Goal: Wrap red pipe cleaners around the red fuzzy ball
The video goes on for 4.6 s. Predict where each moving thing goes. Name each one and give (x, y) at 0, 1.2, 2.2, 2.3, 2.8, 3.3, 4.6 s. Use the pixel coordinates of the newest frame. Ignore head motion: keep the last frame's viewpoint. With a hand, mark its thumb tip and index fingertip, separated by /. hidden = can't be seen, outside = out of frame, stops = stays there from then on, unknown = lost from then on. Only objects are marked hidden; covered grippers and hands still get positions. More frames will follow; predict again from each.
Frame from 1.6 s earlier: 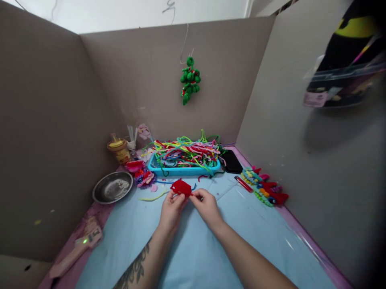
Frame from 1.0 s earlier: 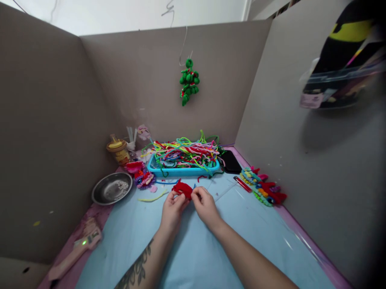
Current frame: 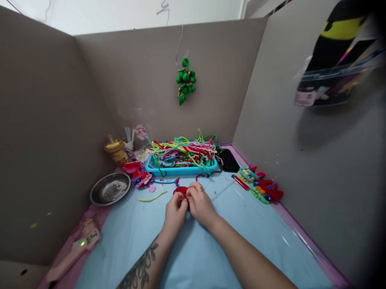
red fuzzy woven ball: (182, 192) (183, 188) (194, 203) stops
left hand: (187, 199)/(187, 201) (185, 197)/(184, 191) (190, 208)/(190, 198) (190, 208)/(192, 205) (189, 205)/(190, 204) (189, 203)/(192, 205) (186, 202)/(187, 207)
right hand: (191, 196)/(186, 197) (188, 200)/(186, 204) (196, 198)/(195, 200) (196, 200)/(196, 201) (194, 201)/(192, 197) (196, 194)/(196, 199) (196, 195)/(197, 200)

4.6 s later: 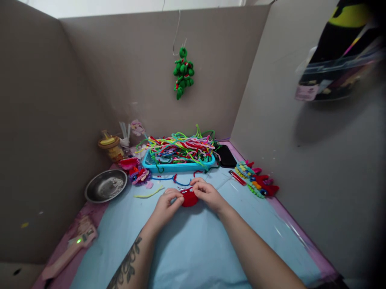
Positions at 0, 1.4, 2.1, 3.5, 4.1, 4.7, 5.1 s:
red fuzzy woven ball: (189, 198) (188, 204) (188, 204) (180, 190) (179, 190) (179, 183) (183, 185)
left hand: (184, 198)/(185, 203) (186, 202)/(189, 203) (185, 202)/(185, 203) (175, 189)/(177, 187) (175, 189)/(175, 193) (171, 187)/(171, 185) (176, 189)/(179, 188)
right hand: (193, 191)/(194, 196) (188, 198)/(188, 202) (190, 191)/(190, 197) (183, 200)/(185, 178) (183, 199)/(182, 182) (189, 188)/(191, 180) (192, 187)/(191, 181)

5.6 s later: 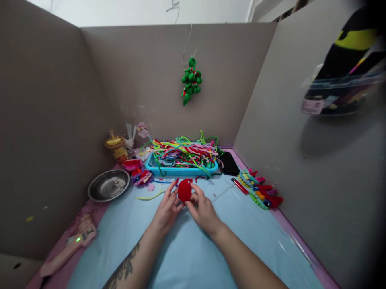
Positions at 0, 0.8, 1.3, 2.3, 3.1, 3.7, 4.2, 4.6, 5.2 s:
red fuzzy woven ball: (185, 191) (180, 193) (182, 195) (147, 184) (153, 181) stops
left hand: (175, 192)/(176, 182) (182, 204)/(175, 187) (186, 213)/(173, 183) (138, 188)/(146, 180) (147, 183)/(152, 178) stops
right hand: (189, 203)/(190, 184) (186, 204)/(185, 204) (191, 206)/(181, 202) (191, 165)/(191, 169) (150, 143)/(152, 140) (159, 136)/(161, 135) (165, 121)/(166, 120) (175, 140)/(173, 142) (188, 145)/(186, 147)

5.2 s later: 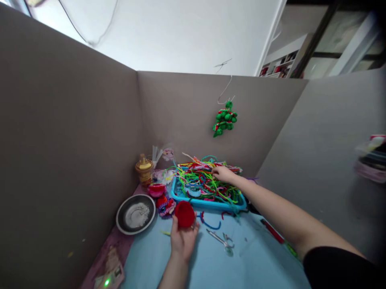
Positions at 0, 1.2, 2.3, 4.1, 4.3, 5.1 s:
red fuzzy woven ball: (185, 214) (186, 215) (205, 235) (212, 242) stops
long red pipe cleaner: hidden hidden hidden (219, 204) (243, 216) (214, 284)
pile of multicolored pipe cleaners: (207, 179) (206, 180) (203, 179) (212, 181) (215, 181) (216, 186)
left hand: (176, 215)/(182, 208) (177, 215)/(183, 209) (207, 253)/(201, 218) (199, 173)/(202, 173) (191, 163)/(192, 163) (209, 223)/(206, 232)
right hand: (215, 175)/(212, 175) (211, 189)/(207, 177) (204, 178)/(203, 175) (246, 226)/(247, 233) (267, 232)/(269, 241) (248, 284)/(237, 284)

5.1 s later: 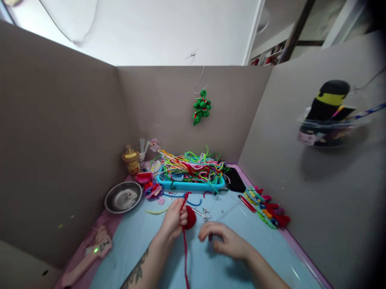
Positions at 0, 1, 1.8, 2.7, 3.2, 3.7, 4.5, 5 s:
red fuzzy woven ball: (188, 218) (188, 218) (188, 218) (188, 218) (190, 216) (186, 204) (202, 210) (190, 209)
long red pipe cleaner: (185, 241) (180, 251) (182, 248) (224, 246) (209, 254) (210, 241) (208, 246) (218, 247)
left hand: (184, 197)/(183, 205) (199, 212)/(197, 219) (200, 214)/(199, 218) (193, 213)/(195, 218) (189, 229)/(190, 202) (185, 200)/(186, 197) (203, 222)/(197, 199) (196, 220)/(196, 201)
right hand: (207, 234)/(202, 237) (201, 210)/(203, 214) (208, 204)/(207, 209) (204, 217)/(201, 220) (201, 212)/(202, 217) (204, 207)/(204, 207) (207, 202)/(209, 209) (206, 207)/(205, 210)

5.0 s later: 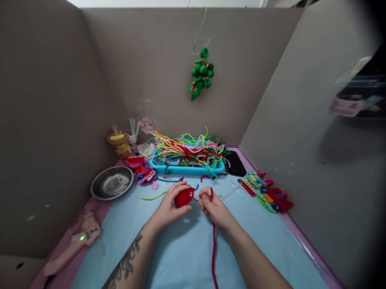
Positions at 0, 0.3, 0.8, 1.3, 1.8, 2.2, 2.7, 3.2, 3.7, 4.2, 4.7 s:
long red pipe cleaner: (214, 238) (220, 232) (231, 200) (226, 199) stops
left hand: (191, 208)/(190, 188) (185, 203)/(187, 185) (185, 208)/(189, 194) (186, 210)/(191, 196) (184, 207)/(189, 193) (186, 208)/(190, 193) (186, 207)/(190, 193) (186, 205)/(189, 192) stops
right hand: (202, 195)/(200, 198) (208, 190)/(201, 193) (201, 203)/(196, 204) (198, 205)/(194, 208) (198, 203)/(193, 203) (196, 205)/(194, 206) (198, 201)/(197, 204) (201, 201)/(199, 204) stops

